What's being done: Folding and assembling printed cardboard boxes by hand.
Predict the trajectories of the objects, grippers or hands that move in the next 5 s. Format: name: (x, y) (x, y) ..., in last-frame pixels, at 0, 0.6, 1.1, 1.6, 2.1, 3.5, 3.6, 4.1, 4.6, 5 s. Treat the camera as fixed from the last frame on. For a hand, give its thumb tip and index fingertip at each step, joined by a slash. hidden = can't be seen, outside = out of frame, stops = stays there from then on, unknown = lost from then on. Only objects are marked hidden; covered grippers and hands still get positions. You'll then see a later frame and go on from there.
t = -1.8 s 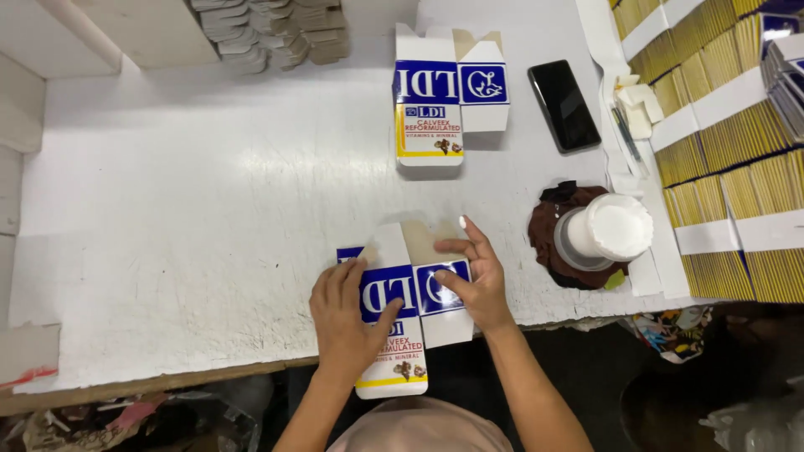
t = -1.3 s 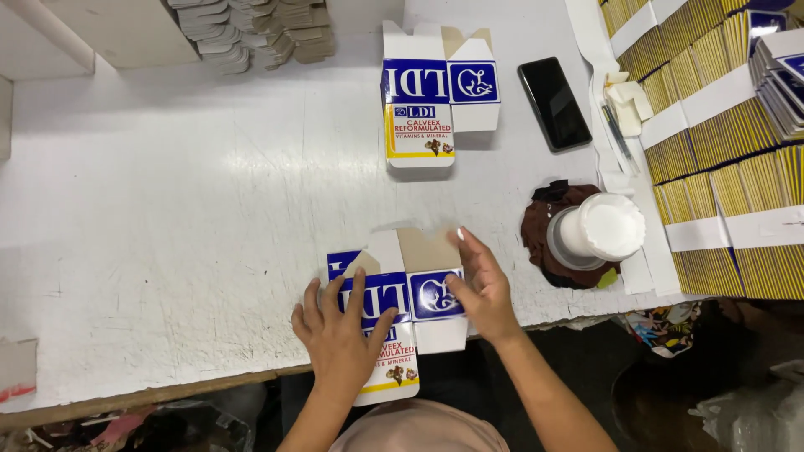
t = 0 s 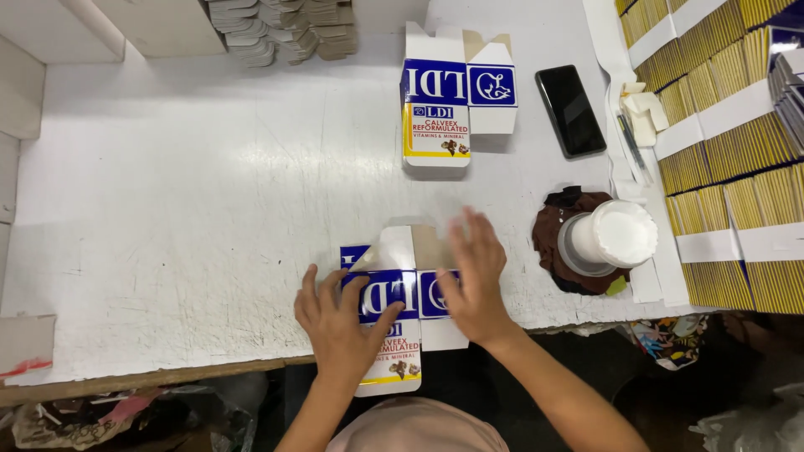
blue, white and yellow LDI carton: (400, 311) (395, 316) (389, 308) (385, 310) (362, 351) hidden hidden hidden hidden hidden
blue, white and yellow LDI carton: (451, 100) (451, 100) (451, 100) (451, 100) (396, 295) (392, 304) stops
left hand: (396, 303)/(362, 277) (362, 278)/(358, 273) (413, 313)/(426, 276) (415, 310)/(423, 274) (361, 277)/(380, 279) (403, 305)/(355, 253) (401, 305)/(354, 253) (395, 306)/(350, 256) stops
right hand: (440, 271)/(448, 227) (446, 266)/(451, 231) (430, 191)/(483, 138) (409, 150)/(475, 89) (424, 330)/(443, 241) (448, 266)/(489, 213) (485, 264)/(525, 214) (568, 263)/(596, 237) (590, 259)/(605, 236) (468, 256)/(458, 231)

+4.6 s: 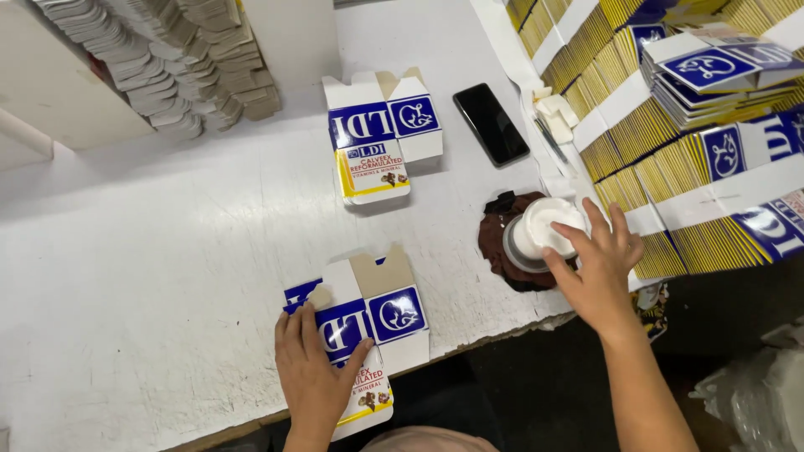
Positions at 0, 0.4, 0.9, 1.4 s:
blue, white and yellow LDI carton: (357, 344) (359, 344) (350, 343) (373, 358)
left hand: (367, 341)/(309, 306) (371, 341)/(313, 308) (369, 340)/(312, 309) (347, 327)/(338, 310)
right hand: (541, 256)/(550, 232) (428, 279)/(413, 257) (361, 314)/(332, 296) (435, 283)/(441, 246)

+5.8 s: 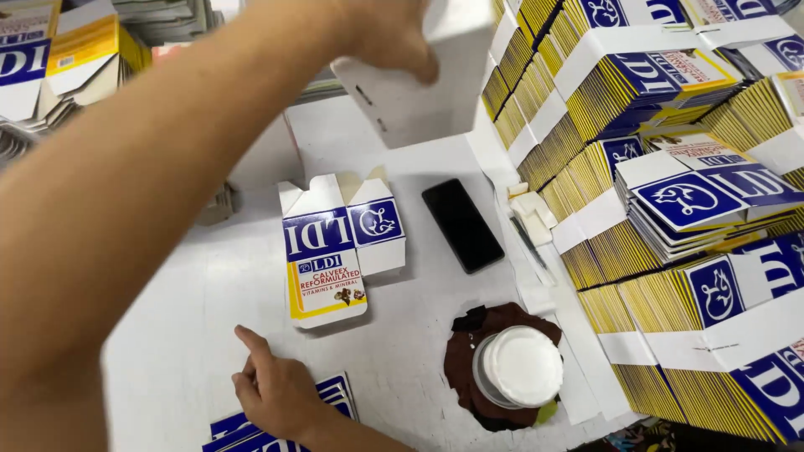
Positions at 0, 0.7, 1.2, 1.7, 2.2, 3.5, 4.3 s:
blue, white and yellow LDI carton: (335, 250) (335, 250) (335, 250) (335, 250) (384, 231) outside outside
tall plain white box: (421, 69) (326, 84) (314, 180) stops
left hand: (416, 74)/(396, 29) (324, 80)/(321, 9) (349, 105)/(322, 8) (350, 437)/(316, 393) (355, 451)/(353, 417) outside/(272, 441) outside
right hand: (237, 386)/(243, 334) (237, 378)/(242, 327) (247, 375)/(252, 326) (344, 235)/(390, 201) (390, 207)/(452, 163) (380, 439)/(395, 369) (525, 382)/(546, 342)

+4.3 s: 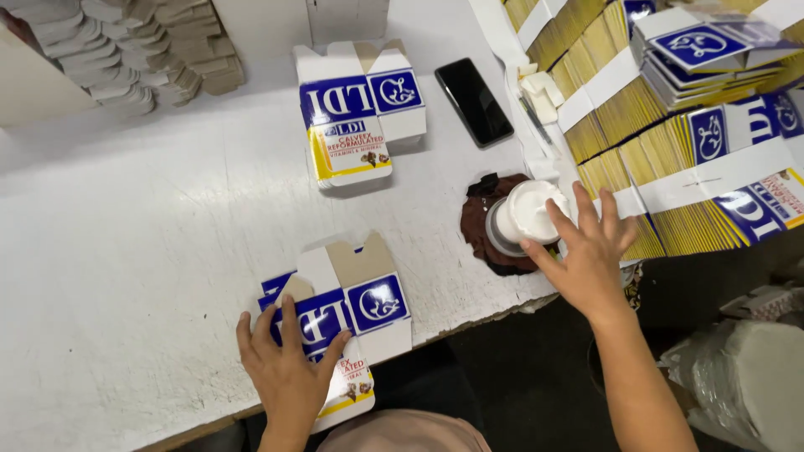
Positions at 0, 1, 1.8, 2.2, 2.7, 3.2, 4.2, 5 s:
blue, white and yellow LDI carton: (356, 114) (356, 114) (356, 114) (364, 114) (305, 337) (319, 356) (317, 340) (301, 342)
left hand: (345, 334)/(287, 300) (351, 331)/(294, 303) (334, 315)/(288, 284) (357, 323)/(366, 288) (220, 323)/(282, 286) (286, 324)/(280, 296) (341, 328)/(288, 300) (314, 312)/(272, 298)
right hand: (523, 244)/(543, 213) (340, 305)/(311, 286) (372, 274)/(375, 227) (391, 103)/(451, 53) (381, 266)/(405, 193) (360, 304)/(364, 272) (331, 308)/(305, 284) (367, 271)/(364, 239)

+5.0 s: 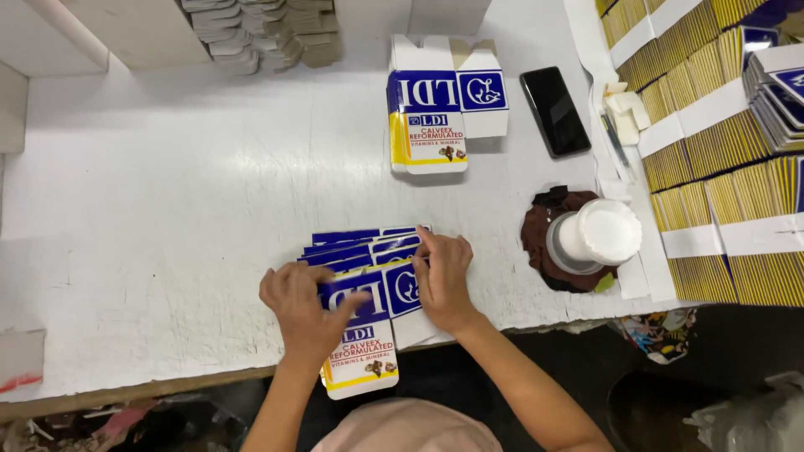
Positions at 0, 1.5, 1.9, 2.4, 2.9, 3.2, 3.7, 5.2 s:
blue, white and yellow LDI carton: (440, 108) (366, 337) (372, 336) (376, 336) (369, 338) (384, 350) (377, 309) (382, 318)
left hand: (364, 294)/(327, 274) (303, 277)/(332, 257) (320, 281)/(327, 251) (330, 296)/(331, 252) (322, 284)/(327, 248) (323, 273)/(352, 277) (379, 310)/(338, 252) (394, 322)/(340, 275)
right hand: (416, 264)/(420, 233) (419, 275)/(413, 239) (451, 258)/(435, 223) (454, 261)/(430, 224) (445, 262)/(428, 230) (431, 270)/(400, 250) (419, 272)/(465, 221) (473, 274)/(466, 246)

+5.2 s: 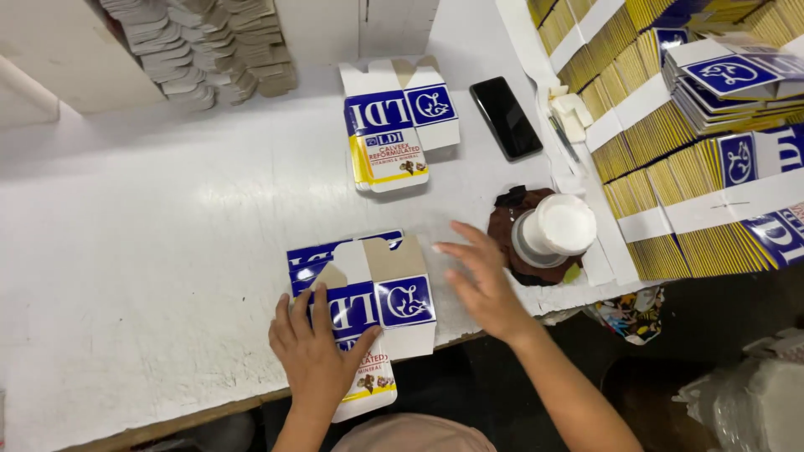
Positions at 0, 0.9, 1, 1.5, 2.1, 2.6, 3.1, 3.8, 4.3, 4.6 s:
blue, white and yellow LDI carton: (363, 326) (368, 330) (374, 339) (358, 334) (345, 326) hidden hidden hidden hidden hidden
blue, white and yellow LDI carton: (394, 127) (394, 127) (394, 127) (394, 127) (388, 218) (348, 329) (356, 340) (357, 322) (354, 319) (366, 343)
left hand: (377, 330)/(318, 290) (362, 322)/(326, 302) (354, 317)/(330, 299) (353, 313)/(313, 274) (347, 302)/(339, 258) (314, 315)/(325, 288) (319, 309)/(314, 278) (366, 322)/(317, 283) (364, 315)/(315, 287) (341, 305)/(334, 295)
right hand: (448, 274)/(438, 248) (408, 284)/(419, 237) (430, 273)/(451, 237) (399, 262)/(410, 224) (394, 298)/(407, 216) (407, 279)/(414, 218) (396, 291)/(401, 256) (430, 265)/(412, 250) (371, 299)/(355, 282) (433, 266)/(444, 229)

